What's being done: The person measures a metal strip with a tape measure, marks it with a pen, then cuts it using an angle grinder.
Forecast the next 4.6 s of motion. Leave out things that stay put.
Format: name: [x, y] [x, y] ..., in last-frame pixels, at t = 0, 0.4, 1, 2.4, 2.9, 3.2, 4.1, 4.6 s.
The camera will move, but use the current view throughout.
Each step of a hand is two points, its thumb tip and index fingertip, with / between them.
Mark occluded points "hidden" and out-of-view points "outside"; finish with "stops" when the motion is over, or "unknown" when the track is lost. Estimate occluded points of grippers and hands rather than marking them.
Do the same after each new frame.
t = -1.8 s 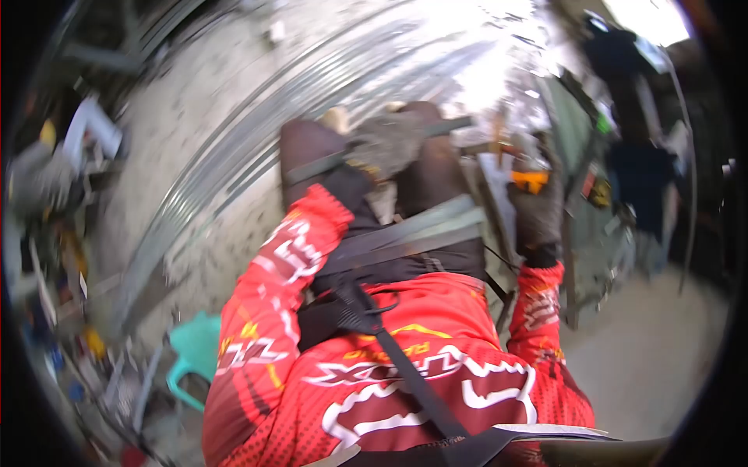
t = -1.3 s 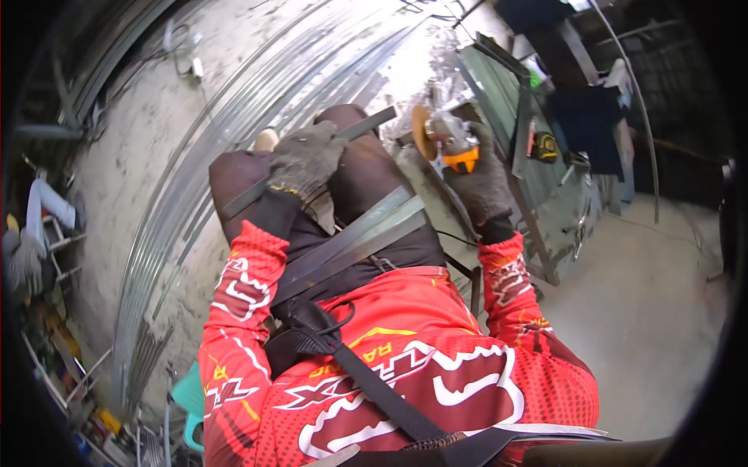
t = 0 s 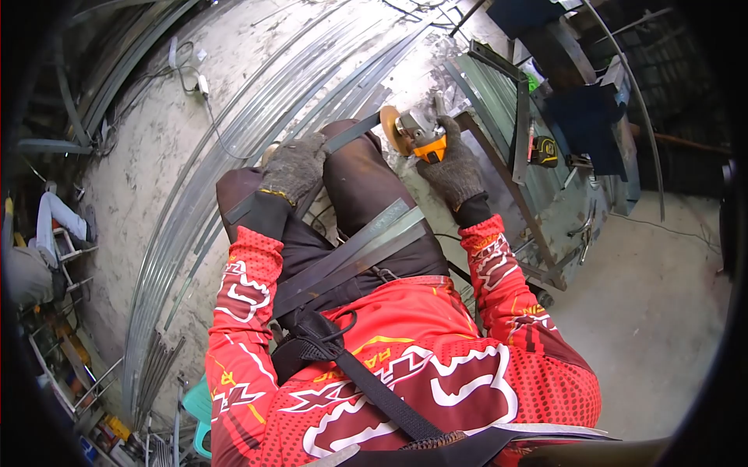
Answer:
orange angle grinder: [428, 146] [430, 156] [438, 153] [425, 144] [466, 154] [472, 172] [555, 196] [562, 205]
short metal strip: [304, 160] [303, 161] [306, 166] [298, 159] [333, 203] [338, 226] [344, 211] [344, 211]
left hand: [324, 148]/[321, 142] [324, 149]/[319, 147] [328, 159]/[327, 158] [321, 155]/[318, 143] [334, 211]/[335, 200] [352, 258]/[342, 192] [520, 257]/[514, 242] [526, 259]/[529, 230]
right hand: [422, 162]/[441, 120] [430, 173]/[444, 131] [431, 172]/[451, 129] [420, 161]/[438, 124] [445, 166]/[470, 131] [450, 181]/[474, 147] [562, 208]/[555, 178] [530, 206]/[532, 200]

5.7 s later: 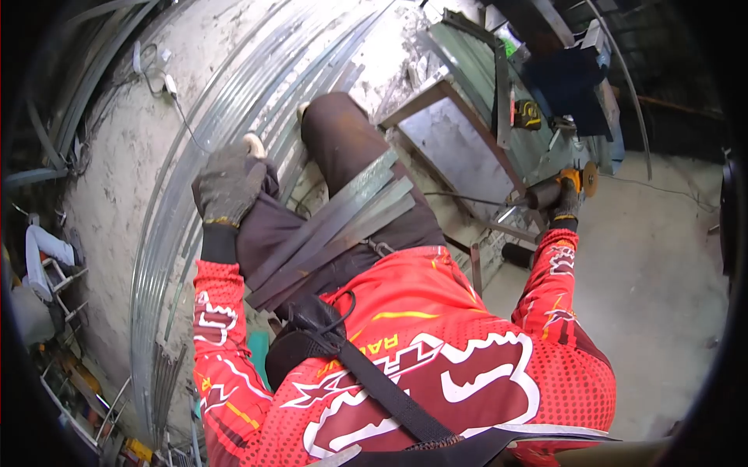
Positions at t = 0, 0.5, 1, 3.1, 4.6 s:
bunch of short metal strips: [335, 243] [335, 243] [346, 225] [182, 212] [330, 264]
long metal strip: hidden hidden hidden [342, 84] [309, 172]
left hand: [259, 167]/[246, 146] [327, 234]/[311, 173] [342, 248]/[337, 184] [202, 198]/[189, 191] [329, 220]/[286, 169]
right hand: [567, 176]/[563, 174] [575, 158]/[587, 150] [399, 209]/[378, 167] [339, 75]/[340, 72] [311, 145]/[323, 152]

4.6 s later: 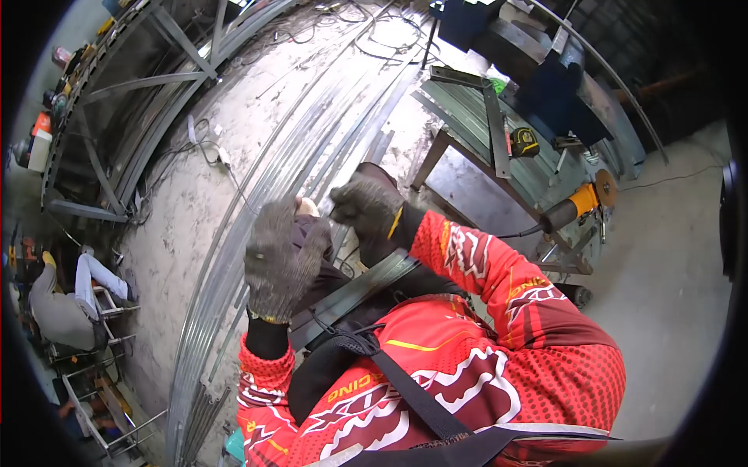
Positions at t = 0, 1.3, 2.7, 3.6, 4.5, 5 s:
long metal strip: [326, 207] [310, 229] [388, 173] [327, 205] [311, 209] [312, 208]
yellow and black tape measure: [524, 141] [524, 141] [524, 141] hidden [369, 217] [366, 188]
left hand: [336, 234]/[307, 201] [256, 301]/[244, 283] [298, 263]/[288, 243] [293, 245]/[283, 230] [317, 243]/[304, 224] [255, 266]/[242, 250]
right hand: [330, 191]/[339, 195] [372, 160]/[369, 155] [431, 132]/[432, 132] [517, 134]/[524, 119] [320, 246]/[316, 222] [336, 204]/[344, 182]

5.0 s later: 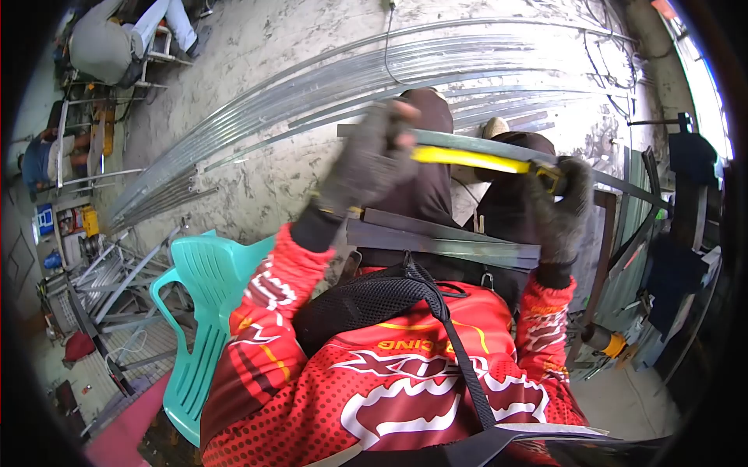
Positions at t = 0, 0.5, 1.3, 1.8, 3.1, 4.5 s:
long metal strip: [508, 151] [497, 152] [530, 161] [533, 162] [511, 156] [521, 164]
yellow and black tape measure: [546, 177] [599, 180] [601, 176] [595, 174] [591, 170] [586, 176]
left hand: [405, 144]/[406, 114] [328, 126]/[326, 105] [354, 125]/[360, 116] [441, 130]/[443, 123] [455, 135]/[463, 115] [339, 123]/[339, 124]
right hand: [533, 175]/[560, 170] [587, 174]/[607, 169] [590, 171]/[603, 163] [597, 170]/[597, 161] [585, 170]/[587, 168] [583, 171]/[584, 166]

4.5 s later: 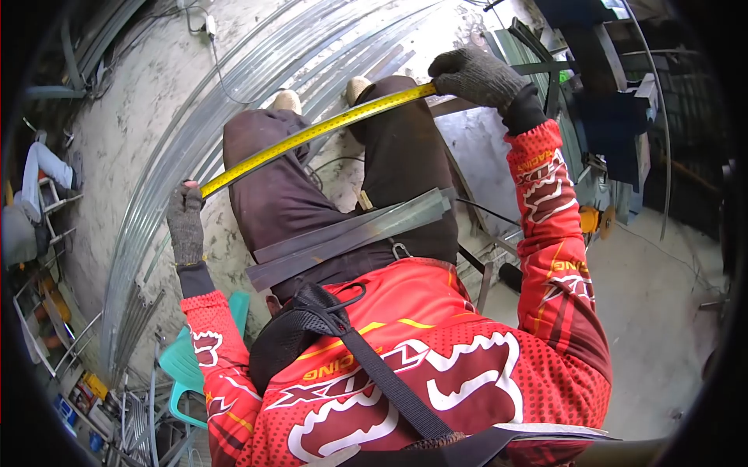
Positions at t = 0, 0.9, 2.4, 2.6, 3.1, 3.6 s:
long metal strip: [372, 114] [372, 119] [423, 97] [402, 104] [402, 104] [427, 88]
left hand: [193, 188]/[196, 187] [191, 194]/[199, 190] [245, 164]/[244, 154] [269, 150]/[269, 138] [296, 136]/[292, 126] [306, 124]/[304, 113]
right hand: [439, 82]/[439, 75] [435, 88]/[435, 81] [438, 90]/[445, 66] [437, 89]/[445, 65] [438, 88]/[449, 63] [506, 101]/[520, 76]

